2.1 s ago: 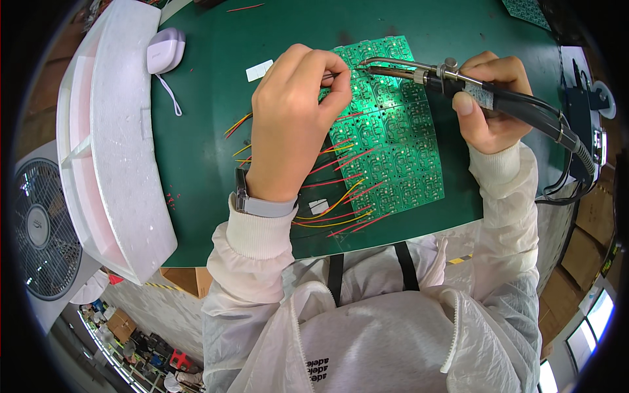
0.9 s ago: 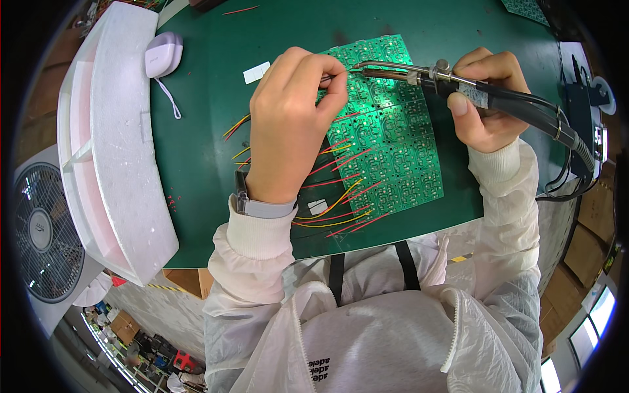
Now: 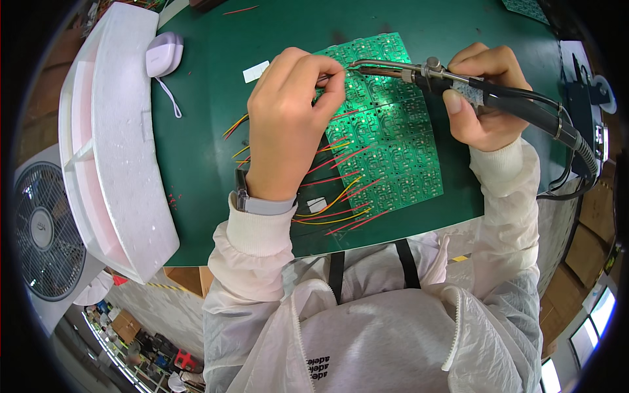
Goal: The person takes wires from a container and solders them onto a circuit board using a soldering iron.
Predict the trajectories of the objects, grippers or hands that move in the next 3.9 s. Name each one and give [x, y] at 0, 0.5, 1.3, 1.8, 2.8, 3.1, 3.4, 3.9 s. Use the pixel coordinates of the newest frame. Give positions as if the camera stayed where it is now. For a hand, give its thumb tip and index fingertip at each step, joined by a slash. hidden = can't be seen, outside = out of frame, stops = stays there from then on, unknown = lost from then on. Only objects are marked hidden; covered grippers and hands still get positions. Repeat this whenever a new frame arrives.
soldering iron with solder feed tube: [470, 90] [474, 89] [471, 90] [486, 84] [474, 73] [495, 90] [544, 100] [518, 79]
left hand: [330, 80]/[327, 78] [330, 80]/[328, 78] [330, 79]/[328, 76] [330, 80]/[328, 77] [275, 56]/[290, 43] [318, 86]/[314, 83] [331, 88]/[328, 85] [332, 94]/[330, 88]
right hand: [445, 93]/[463, 66] [447, 92]/[463, 64] [445, 94]/[462, 66] [463, 88]/[485, 62] [430, 45]/[456, 33] [435, 41]/[460, 28] [481, 39]/[479, 34] [470, 53]/[476, 40]

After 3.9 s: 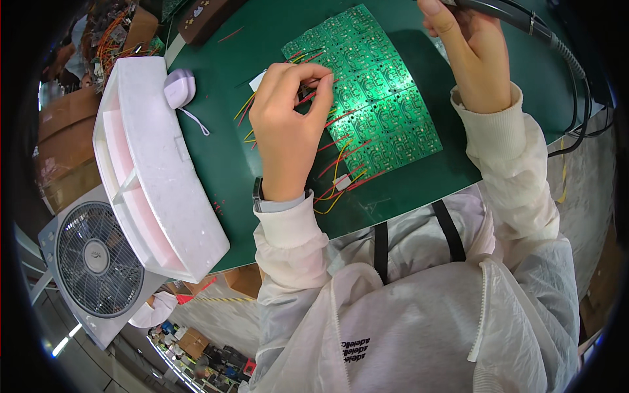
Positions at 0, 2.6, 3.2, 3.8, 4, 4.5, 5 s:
soldering iron with solder feed tube: [486, 7] [453, 50] [446, 47] [446, 47] [448, 48] stops
right hand: [429, 0]/outside [438, 63]/[440, 30] [431, 60]/[436, 30] stops

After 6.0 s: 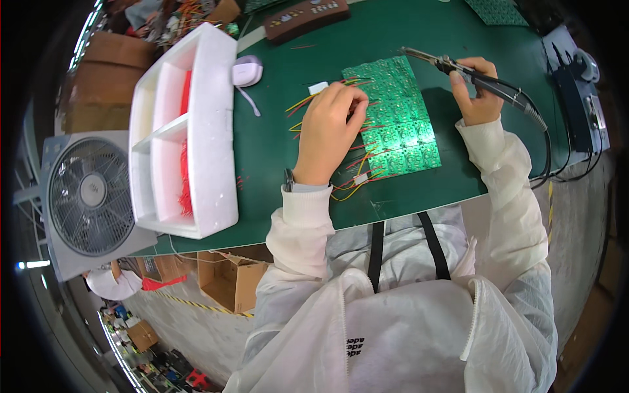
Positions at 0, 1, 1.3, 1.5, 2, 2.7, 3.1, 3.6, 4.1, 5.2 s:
soldering iron with solder feed tube: [472, 77] [471, 77] [471, 77] [473, 77] [472, 76] [472, 77] [470, 78] [470, 82] [471, 83] [463, 104]
green circuit board panel: [394, 117] [394, 117] [394, 117] [394, 117] [394, 117] [394, 117] [394, 117] [394, 117] [395, 103] [392, 104]
thin black wire: hidden hidden hidden hidden hidden hidden hidden hidden [410, 157] [371, 113]
left hand: [361, 107]/[357, 103] [160, 165]/[161, 159] [160, 166]/[160, 163] [160, 166]/[159, 160] [157, 172]/[156, 170] [149, 170]/[149, 168] [132, 167]/[132, 165] [306, 173]/[308, 163] [401, 169]/[400, 166] [371, 117]/[369, 111]
right hand: [452, 73]/[461, 62] [447, 71]/[455, 62] [447, 73]/[455, 64] [447, 72]/[457, 63] [447, 72]/[453, 63] [444, 73]/[451, 64] [442, 75]/[450, 65] [440, 78]/[448, 68] [440, 79]/[449, 67] [447, 108]/[461, 87]

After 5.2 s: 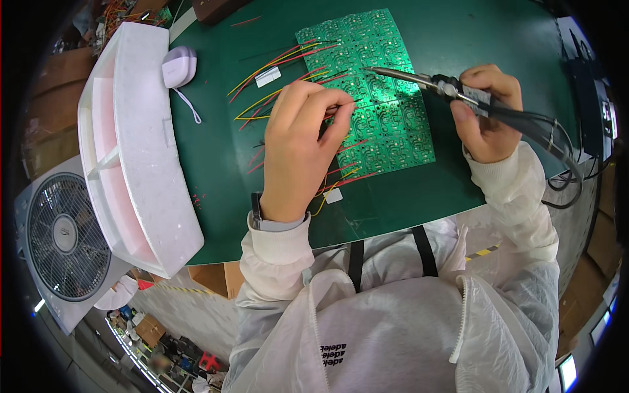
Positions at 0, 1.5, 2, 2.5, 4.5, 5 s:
right hand: [450, 101]/[474, 77] [448, 117]/[465, 91] [448, 109]/[463, 89] [444, 107]/[458, 88] [441, 112]/[459, 92] [453, 105]/[473, 83]

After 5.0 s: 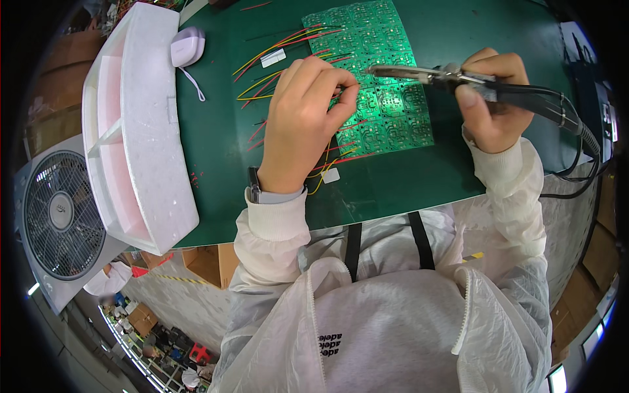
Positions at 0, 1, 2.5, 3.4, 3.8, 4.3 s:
soldering iron with solder feed tube: [480, 86] [509, 71] [494, 68] [488, 68] [485, 72] [487, 83]
green circuit board panel: [374, 76] [372, 80] [362, 52] stops
left hand: [345, 92]/[345, 87] [370, 157]/[368, 144] [117, 163]/[118, 160] [102, 162]/[108, 159] [81, 196]/[82, 179] [336, 86]/[332, 78]
right hand: [453, 88]/[472, 68] [484, 51]/[499, 43] [469, 53]/[484, 43] [464, 55]/[478, 45] [462, 59]/[475, 48] [463, 70]/[482, 61]

